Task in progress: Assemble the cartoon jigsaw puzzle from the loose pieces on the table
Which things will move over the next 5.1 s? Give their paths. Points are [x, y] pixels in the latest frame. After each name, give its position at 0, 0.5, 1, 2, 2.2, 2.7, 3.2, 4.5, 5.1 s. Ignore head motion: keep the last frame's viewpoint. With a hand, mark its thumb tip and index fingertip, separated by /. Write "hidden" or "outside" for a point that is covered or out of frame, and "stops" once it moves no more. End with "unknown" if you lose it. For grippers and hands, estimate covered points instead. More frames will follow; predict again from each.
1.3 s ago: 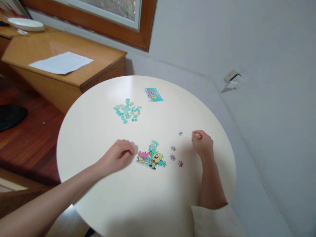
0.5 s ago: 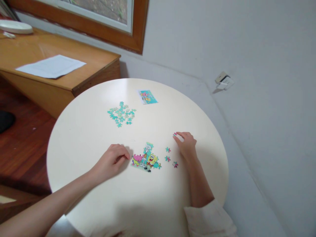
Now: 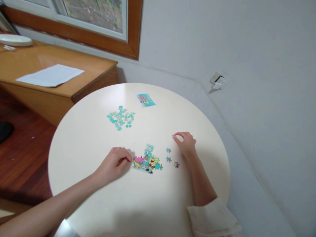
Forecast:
partly assembled cartoon puzzle: [148, 161] [148, 161] [147, 160] [147, 160] [147, 159] [150, 154] [154, 150] [155, 148] [155, 148]
teal and pink puzzle piece: [174, 136] [174, 136] [175, 136] [168, 134] [169, 135] [172, 133] [165, 136] [148, 148] [147, 148]
left hand: [126, 158]/[130, 164] [136, 161]/[140, 163] [161, 190]/[167, 184] [158, 207]/[165, 191] [158, 210]/[167, 186] [159, 196]/[166, 175] [158, 196]/[166, 176] [161, 195]/[166, 177] [161, 195]/[166, 177]
right hand: [174, 136]/[175, 134] [174, 136]/[176, 135] [174, 135]/[176, 136] [170, 135]/[167, 134] [170, 135]/[167, 136] [174, 133]/[170, 130] [165, 135]/[163, 133] [149, 144]/[146, 145] [147, 145]/[145, 146]

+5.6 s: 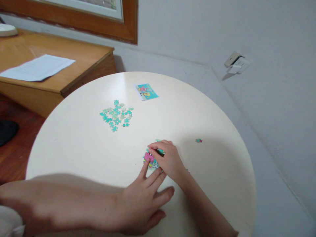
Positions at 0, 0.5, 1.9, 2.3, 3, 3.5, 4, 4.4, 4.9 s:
teal puzzle piece with pink tip: [181, 168] [181, 168] [181, 168] [181, 168] [181, 168] [183, 164] [183, 163] [183, 160] [184, 155]
right hand: [149, 148]/[146, 150] [150, 150]/[146, 149] [181, 142]/[178, 143] [179, 151]/[177, 151] [177, 155]/[176, 154] [180, 166]/[181, 162] [180, 166]/[179, 162] [182, 162]/[184, 160] [182, 154]/[186, 155]

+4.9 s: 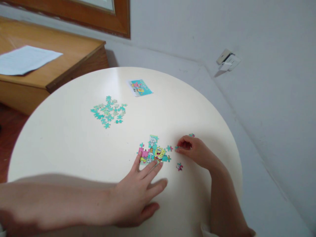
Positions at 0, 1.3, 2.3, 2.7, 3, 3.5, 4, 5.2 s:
dark pink puzzle piece: [179, 167] [180, 166] [179, 156] [179, 158] [174, 152] [145, 141] [146, 148] [145, 150]
right hand: [175, 149]/[179, 149] [178, 170]/[176, 163] [176, 158]/[179, 156] [177, 159]/[182, 158] [173, 150]/[177, 151] [146, 140]/[145, 140] [147, 145]/[144, 148] [147, 145]/[144, 148]

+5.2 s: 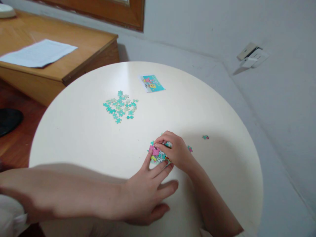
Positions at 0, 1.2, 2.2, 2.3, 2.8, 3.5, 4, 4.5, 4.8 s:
teal, pink and white puzzle piece: [205, 137] [205, 137] [205, 137] [205, 137] [208, 137] [207, 136] [192, 129] [160, 137] [159, 140]
right hand: [157, 144]/[155, 147] [190, 133]/[192, 134] [216, 131]/[208, 128] [216, 132]/[209, 129] [202, 137]/[205, 135] [202, 134]/[205, 133] [189, 128]/[189, 128] [161, 135]/[160, 135] [159, 136]/[159, 138]

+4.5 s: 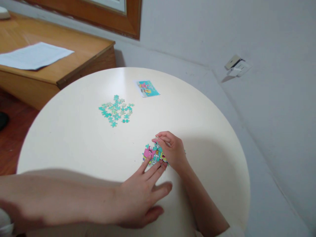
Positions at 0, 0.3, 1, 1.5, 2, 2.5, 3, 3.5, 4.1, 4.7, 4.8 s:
teal, pink and white puzzle piece: [155, 140] [153, 143] [152, 145] [151, 147] stops
right hand: [156, 138]/[155, 138] [154, 140]/[154, 141] [153, 141]/[152, 143] [152, 141]/[150, 143] [153, 141]/[152, 140] [182, 133]/[181, 133] [181, 145]/[180, 145] [182, 152]/[182, 149] stops

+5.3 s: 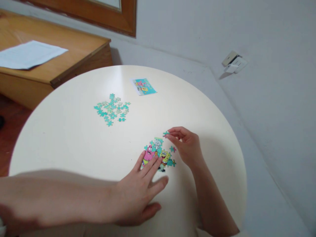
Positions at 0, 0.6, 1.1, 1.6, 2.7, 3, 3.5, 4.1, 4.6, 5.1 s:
teal puzzle piece with pink tip: [166, 134] [148, 143] [147, 142] [148, 142] [148, 145] stops
right hand: [166, 135]/[166, 133] [150, 142]/[146, 143] [150, 142]/[146, 143] [151, 141]/[147, 142] [149, 141]/[143, 143] [150, 141]/[145, 142] [157, 136]/[153, 137] [150, 141]/[147, 143] [150, 143]/[148, 144] [150, 144]/[148, 144]

